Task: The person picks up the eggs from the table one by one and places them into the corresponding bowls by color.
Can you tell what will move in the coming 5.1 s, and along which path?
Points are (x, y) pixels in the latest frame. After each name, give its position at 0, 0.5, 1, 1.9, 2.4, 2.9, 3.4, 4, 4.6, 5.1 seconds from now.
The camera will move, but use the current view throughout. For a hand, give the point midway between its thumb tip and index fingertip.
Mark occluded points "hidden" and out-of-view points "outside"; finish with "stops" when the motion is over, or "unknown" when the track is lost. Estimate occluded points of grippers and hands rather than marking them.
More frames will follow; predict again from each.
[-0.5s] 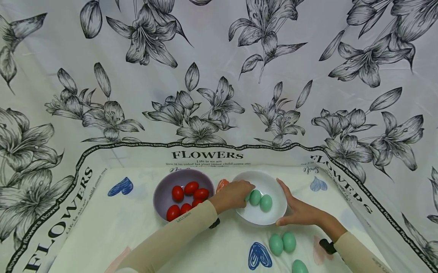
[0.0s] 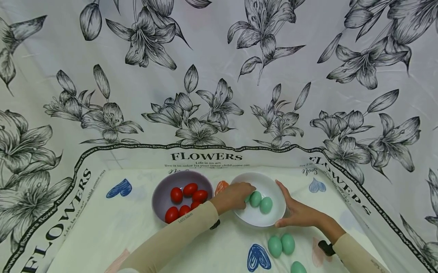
mint green egg: (274, 246) (274, 246) (274, 246) (274, 246) (275, 246) (277, 250) (279, 251) (267, 225) (247, 200) (246, 198)
left hand: (245, 202) (250, 196) (276, 213) (279, 245) (276, 247) (279, 252) (281, 253) (267, 227) (246, 201) (245, 198)

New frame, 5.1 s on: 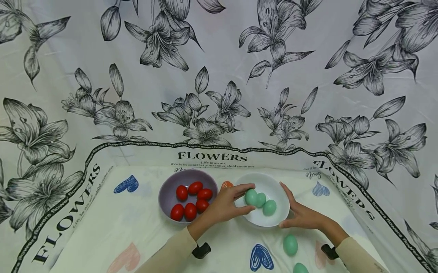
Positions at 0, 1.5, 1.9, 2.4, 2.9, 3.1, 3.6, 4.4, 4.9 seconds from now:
mint green egg: (251, 197) (249, 205) (250, 205) (251, 205) (252, 205) (255, 213) stops
left hand: (251, 198) (245, 209) (245, 206) (246, 207) (253, 203) (260, 197) (277, 202) (300, 253) (298, 247)

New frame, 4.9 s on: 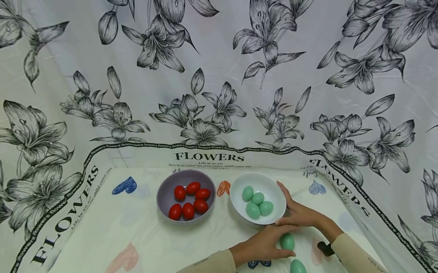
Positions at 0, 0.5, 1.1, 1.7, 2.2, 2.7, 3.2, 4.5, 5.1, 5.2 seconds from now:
mint green egg: (287, 242) (287, 242) (287, 242) (288, 247) (292, 248) (281, 217) (264, 200) (251, 203) (254, 207) (254, 207)
left hand: (295, 243) (293, 242) (291, 243) (292, 250) (295, 249) (284, 220) (266, 201) (251, 206) (255, 208) (256, 208)

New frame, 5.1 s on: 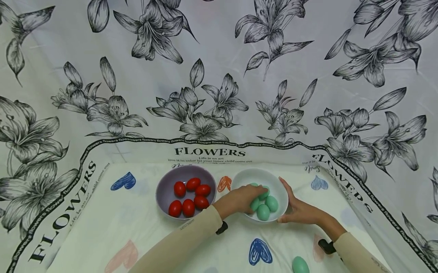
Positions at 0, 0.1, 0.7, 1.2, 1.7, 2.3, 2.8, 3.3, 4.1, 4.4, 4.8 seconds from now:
mint green egg: (255, 204) (255, 204) (250, 202) (246, 200) (246, 200) (246, 200) (246, 200) (246, 200) (246, 200) (246, 200) hidden
mint green egg: (300, 265) (300, 265) (300, 265) (300, 265) (300, 265) (300, 265) (301, 268) (301, 268) (301, 244) (291, 222) (272, 203)
left hand: (257, 205) (257, 205) (262, 203) (286, 216) (301, 257) (304, 268) (306, 272) outside (307, 244) (295, 221) (276, 202)

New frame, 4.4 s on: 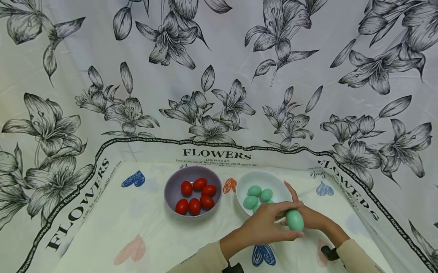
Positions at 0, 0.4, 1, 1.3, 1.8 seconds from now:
mint green egg: (295, 221) (277, 203) (266, 197) (266, 199) hidden
left hand: (299, 221) (281, 202) (268, 197) (268, 200) unknown

